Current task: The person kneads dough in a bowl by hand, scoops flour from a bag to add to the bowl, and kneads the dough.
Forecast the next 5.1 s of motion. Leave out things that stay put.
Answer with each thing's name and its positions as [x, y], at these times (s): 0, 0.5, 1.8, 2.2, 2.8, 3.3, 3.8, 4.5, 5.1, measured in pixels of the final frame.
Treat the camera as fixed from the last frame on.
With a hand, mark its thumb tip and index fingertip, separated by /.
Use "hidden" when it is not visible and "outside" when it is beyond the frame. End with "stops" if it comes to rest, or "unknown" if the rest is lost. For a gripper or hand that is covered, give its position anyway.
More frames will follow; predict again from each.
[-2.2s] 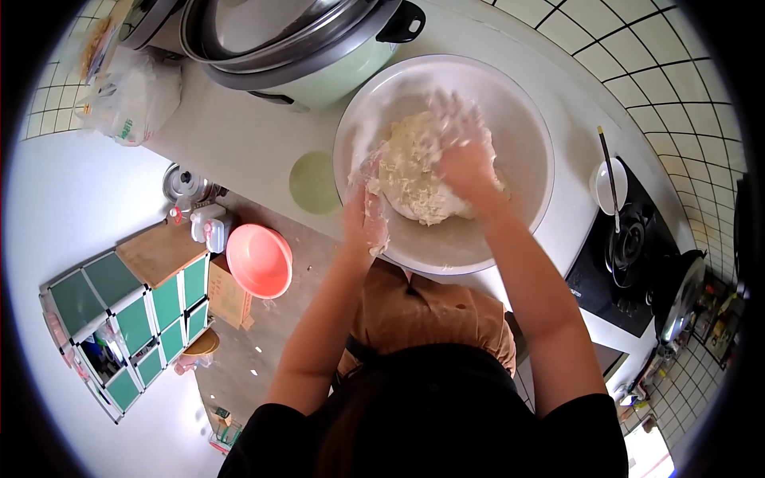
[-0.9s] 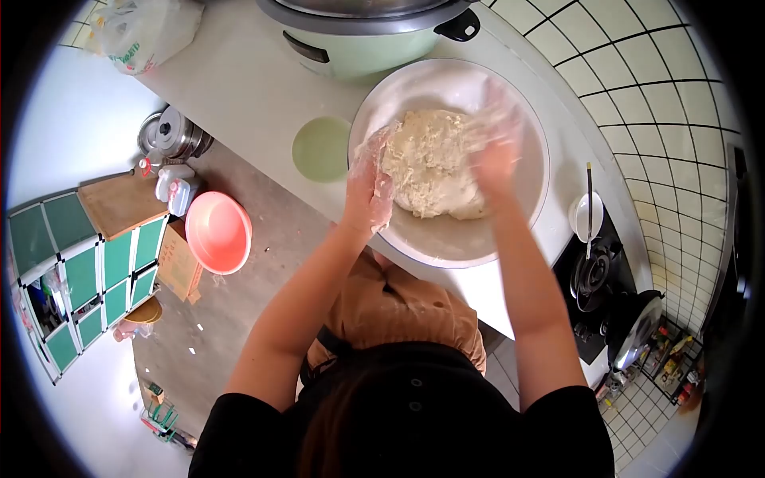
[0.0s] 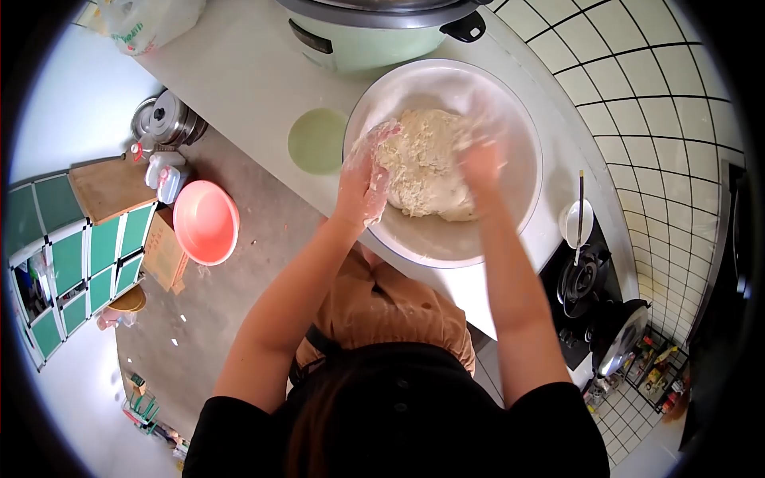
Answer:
lump of dough: [428, 165] [433, 162] [434, 165] [447, 165] [447, 165] [447, 165] [429, 164] [438, 195] [430, 189]
left hand: [390, 163]/[391, 128] [390, 163]/[393, 128] [329, 118]/[374, 96] [360, 125]/[441, 109] [416, 125]/[438, 118] [434, 123]/[468, 163] [419, 101]/[427, 110] [444, 172]/[441, 164] [430, 163]/[427, 159]
right hand: [449, 131]/[460, 104] [454, 134]/[466, 104] [431, 180]/[421, 151] [423, 178]/[448, 154] [415, 185]/[420, 159] [455, 168]/[478, 148] [454, 150]/[477, 142] [420, 233]/[428, 224] [422, 187]/[440, 179]

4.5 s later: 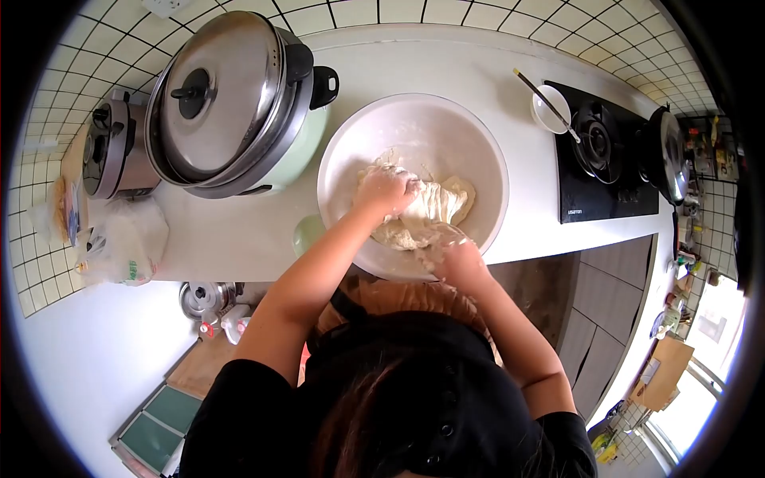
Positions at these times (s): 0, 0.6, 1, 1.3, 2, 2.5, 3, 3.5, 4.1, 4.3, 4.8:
lump of dough: [421, 208] [412, 209] [412, 186] [405, 162] [403, 172] [420, 174] [422, 165] [413, 152] [414, 173] [404, 173] [419, 188]
large white mixing bowl: [412, 188] [412, 188] [412, 188] [412, 188] [411, 152] [408, 169] stops
left hand: [413, 185]/[408, 179] [392, 200]/[391, 194] [407, 168]/[403, 154] [419, 125]/[413, 117] [328, 109]/[349, 107] [407, 158]/[405, 144] [445, 185]/[448, 157] [417, 146]/[416, 122] [392, 118]/[389, 98] [353, 126]/[360, 121] [414, 149]/[414, 151]
right hand: [428, 248]/[430, 235] [407, 210]/[416, 191] [410, 171]/[412, 154] [419, 135]/[423, 128] [361, 155]/[367, 130] [446, 216]/[436, 200] [420, 153]/[428, 133] [388, 121]/[393, 107] [426, 143]/[427, 129] [406, 146]/[414, 138] [418, 235]/[415, 224]

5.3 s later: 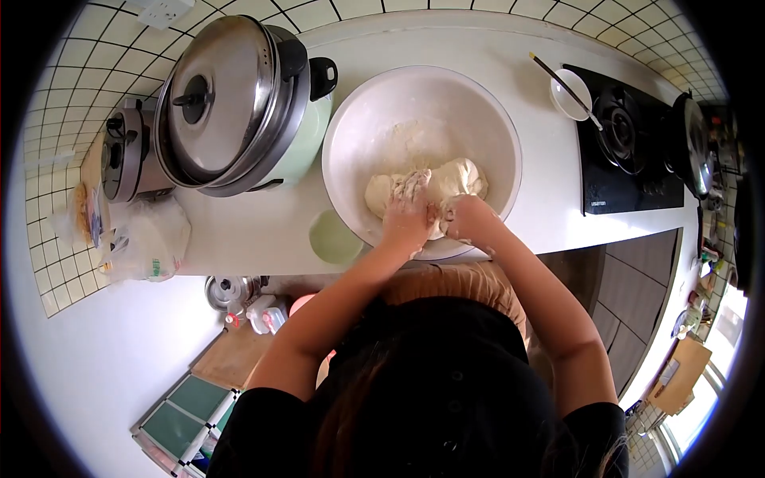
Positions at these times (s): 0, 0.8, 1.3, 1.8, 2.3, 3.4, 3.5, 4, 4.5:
lump of dough: [428, 194] [422, 171] [420, 163] [419, 171] [430, 169] [438, 154] [435, 150] [436, 141] [450, 156]
left hand: [431, 203]/[427, 175] [433, 199]/[422, 202] [425, 184]/[418, 185] [384, 181]/[381, 180] [375, 198]/[360, 183] [475, 161]/[475, 136] [467, 158]/[466, 137] [451, 145]/[452, 122] [451, 146]/[457, 117]
right hand: [450, 225]/[454, 220] [447, 190]/[445, 188] [450, 177]/[447, 173] [415, 169]/[412, 140] [399, 198]/[377, 181] [443, 133]/[440, 111] [434, 127]/[431, 108] [422, 120]/[424, 103] [479, 198]/[472, 194]

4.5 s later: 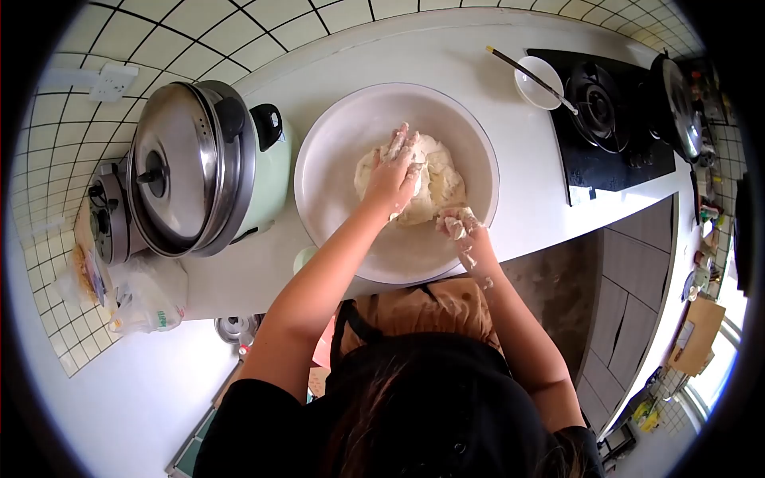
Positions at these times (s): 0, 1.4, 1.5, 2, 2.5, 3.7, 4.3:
lump of dough: [415, 178] [430, 206] [430, 207] [428, 204] [412, 205] [400, 202] [401, 196]
left hand: [414, 168]/[416, 136] [412, 230]/[412, 238] [442, 245]/[441, 258] [441, 216]/[443, 220] [390, 247]/[402, 254] [401, 246]/[397, 251] [391, 237]/[387, 245]
right hand: [450, 217]/[444, 213] [479, 202]/[473, 201] [466, 202]/[458, 199] [443, 181]/[453, 183] [422, 244]/[416, 231] [411, 234]/[420, 228] [401, 227]/[405, 225]

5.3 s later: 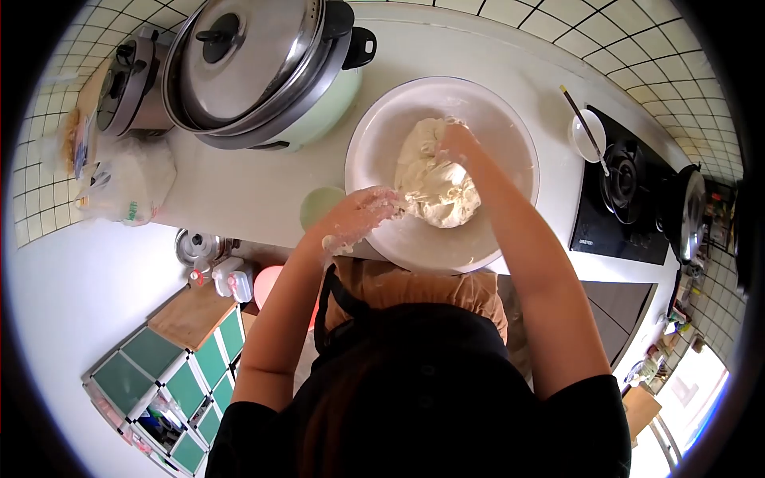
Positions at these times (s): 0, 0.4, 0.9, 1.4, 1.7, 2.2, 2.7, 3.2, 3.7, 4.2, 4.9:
lump of dough: [436, 174] [437, 193] [448, 203] [440, 189] [438, 175] [439, 184] [445, 181] [431, 150] [425, 158] stops
left hand: [388, 206]/[394, 197] [403, 173]/[403, 168] [443, 233]/[429, 226] [436, 217]/[421, 216] [432, 193]/[421, 189] [429, 210]/[419, 206] [390, 179]/[399, 173] [388, 184]/[393, 174] [381, 177]/[388, 174] [317, 237]/[333, 231] [286, 267]/[304, 268]
right hand: [445, 144]/[447, 130] [451, 209]/[443, 188] [477, 258]/[477, 243] [453, 220]/[455, 216] [450, 188]/[448, 184] [472, 216]/[468, 206] [473, 192]/[478, 166] [417, 146]/[428, 122] [452, 120]/[457, 98] [423, 101]/[427, 76] [469, 143]/[493, 26]

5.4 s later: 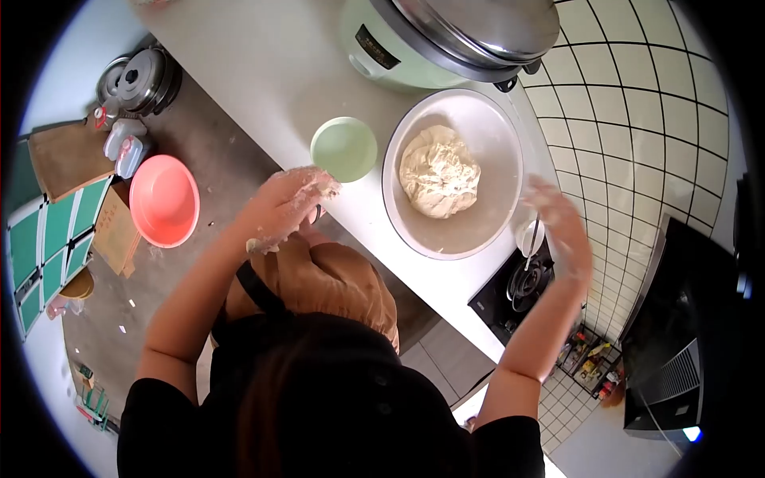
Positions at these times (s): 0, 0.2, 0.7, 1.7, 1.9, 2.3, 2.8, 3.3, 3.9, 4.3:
left hand: [323, 185]/[332, 195] [314, 182]/[324, 190] [310, 199]/[321, 205] [305, 211]/[314, 214] [302, 215]/[310, 214] [286, 217]/[293, 213] [311, 231]/[315, 226] [306, 230]/[308, 226] [246, 194]/[252, 191] [116, 124]/[125, 122]
right hand: [536, 210]/[526, 193] [582, 181]/[581, 160] [499, 165]/[489, 146] [502, 159]/[519, 143] [446, 159]/[453, 155] [485, 249]/[482, 243] [434, 392]/[431, 382] [443, 404]/[439, 394] [345, 261]/[347, 239] outside

